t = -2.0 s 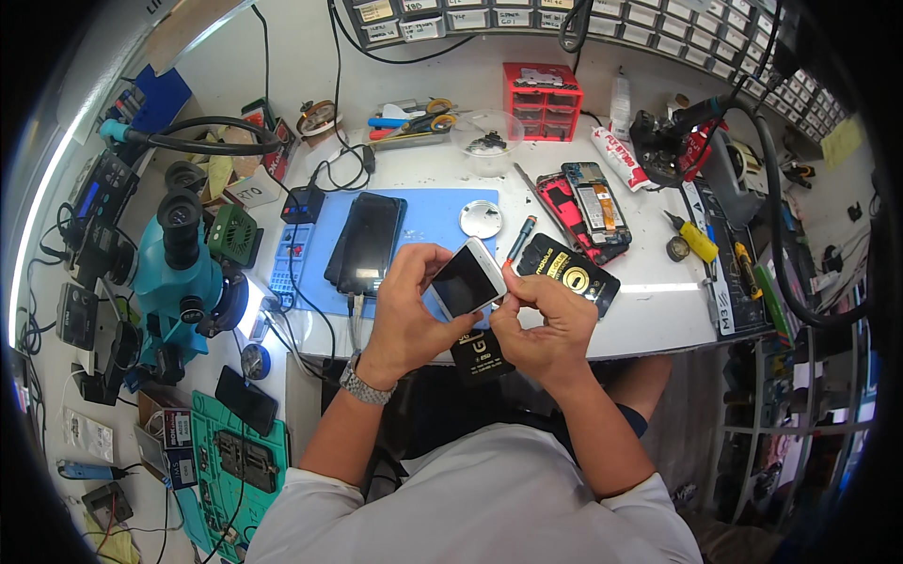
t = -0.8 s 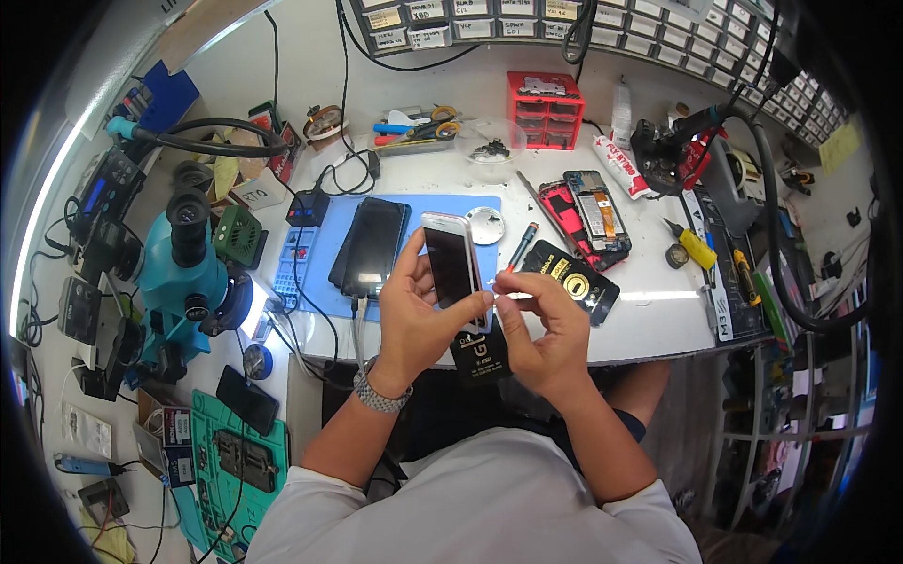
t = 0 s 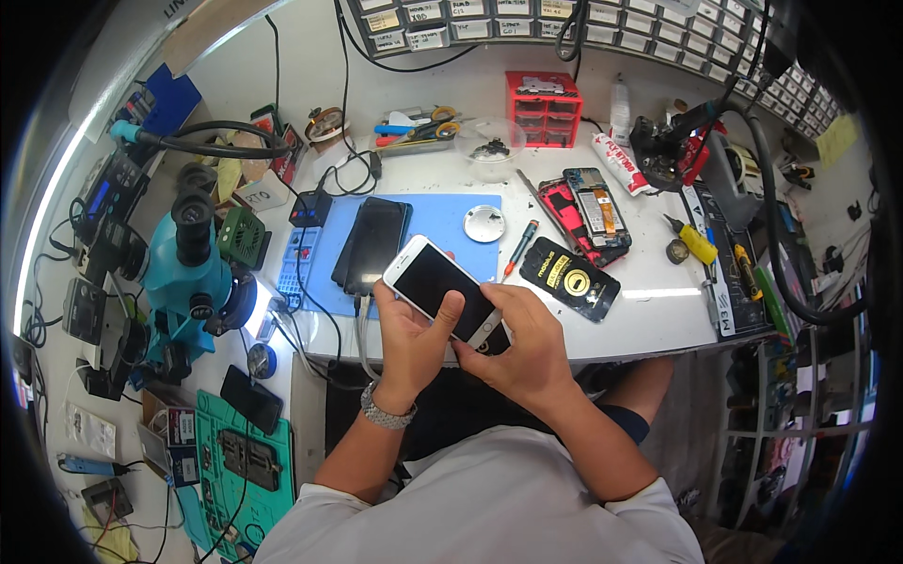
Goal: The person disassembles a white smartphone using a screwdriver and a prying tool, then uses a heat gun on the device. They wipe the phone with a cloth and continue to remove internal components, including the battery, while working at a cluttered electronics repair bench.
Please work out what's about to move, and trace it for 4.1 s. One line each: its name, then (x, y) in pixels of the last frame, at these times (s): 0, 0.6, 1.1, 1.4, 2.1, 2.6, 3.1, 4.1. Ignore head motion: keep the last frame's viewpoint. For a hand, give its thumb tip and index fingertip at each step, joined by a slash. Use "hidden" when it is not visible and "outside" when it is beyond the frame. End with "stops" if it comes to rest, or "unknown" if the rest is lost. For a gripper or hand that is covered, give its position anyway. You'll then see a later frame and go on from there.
white smartphone: (447, 296) (453, 300) (454, 303) (452, 303) (423, 280) (480, 307) (485, 312) (477, 304)
left hand: (458, 295)/(421, 263) (444, 316)/(420, 246) (446, 322)/(418, 250) (443, 322)/(415, 249) (469, 275)/(408, 220) (486, 334)/(492, 269) (482, 334)/(485, 277) (479, 331)/(475, 270)
right hand: (463, 344)/(484, 284) (466, 360)/(476, 301) (475, 362)/(479, 305) (475, 362)/(476, 302) (463, 330)/(474, 279) (482, 348)/(488, 265) (497, 352)/(498, 282) (489, 347)/(488, 271)

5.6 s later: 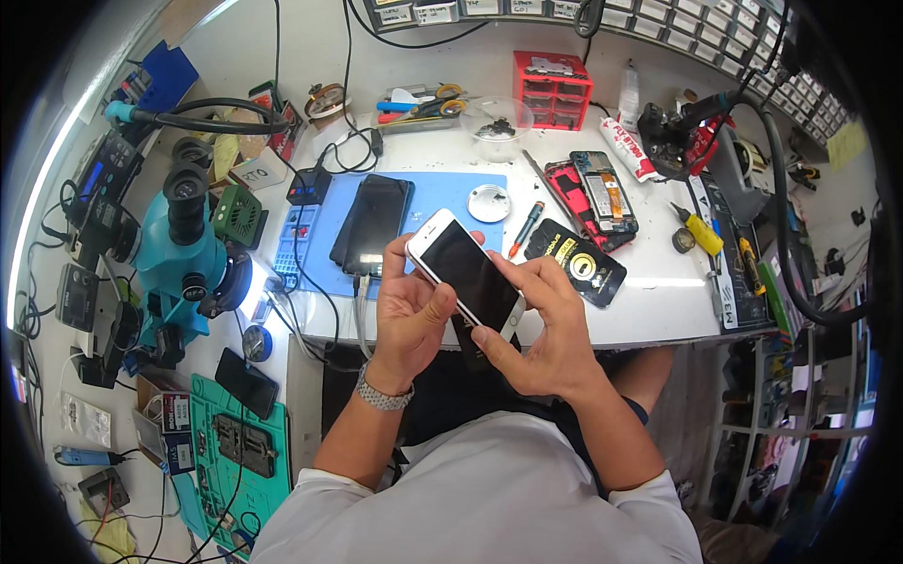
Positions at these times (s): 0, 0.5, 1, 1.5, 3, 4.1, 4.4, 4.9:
screwdriver set box with hinged lid: (783, 285) (783, 285) (783, 285) (783, 285) (783, 285) (787, 288) (788, 287) (814, 298)
left hand: (449, 289)/(430, 228) (432, 281)/(434, 228) (419, 272)/(421, 231) (407, 270)/(427, 234) (441, 306)/(401, 253) (471, 316)/(406, 253) (473, 320)/(408, 252) (464, 318)/(400, 254)
right hand: (484, 335)/(496, 258) (510, 307)/(499, 264) (526, 294)/(497, 264) (521, 299)/(497, 264) (486, 250)/(496, 219) (807, 338)/(803, 344) (828, 339)/(821, 337) (856, 321)/(849, 310)

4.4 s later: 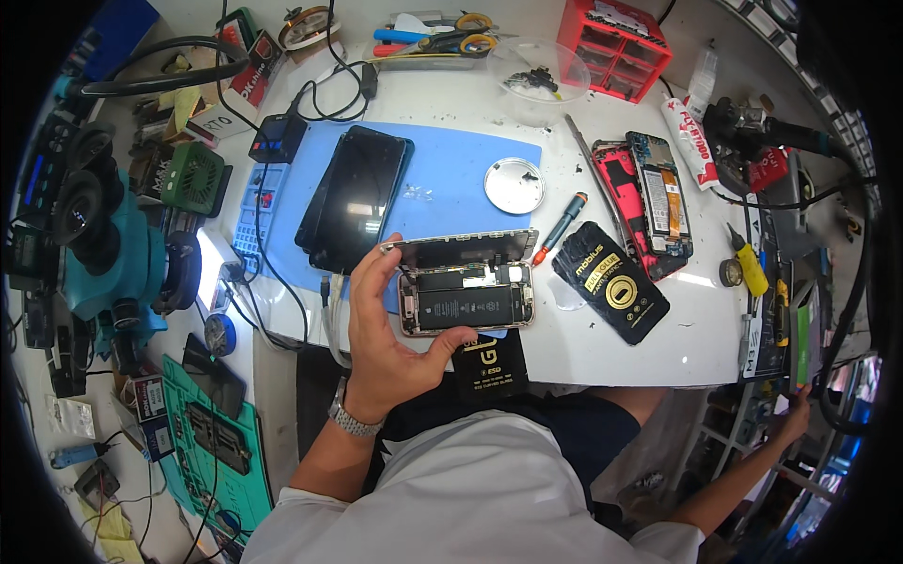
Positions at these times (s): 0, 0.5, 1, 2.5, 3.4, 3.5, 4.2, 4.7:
white smartphone: (464, 288) (463, 283) (437, 272) (464, 288) stops
screwdriver set box with hinged lid: (803, 330) (824, 354) (819, 330) stops
precision screwdriver with green collar: hidden hidden hidden (782, 376) (548, 271) (548, 271) (548, 271) (539, 274)
left hand: (472, 336)/(395, 248) (462, 328)/(385, 244) (442, 314)/(367, 234) (465, 333)/(394, 244) (473, 343)/(389, 247) (473, 343)/(389, 247) unknown
right hand: (823, 395)/(817, 388) (852, 392)/(848, 377) (833, 322)/(830, 322) (799, 381)/(803, 370) (528, 279)/(576, 226) (528, 279)/(577, 227) (526, 275)/(565, 235) (521, 273)/(551, 240)

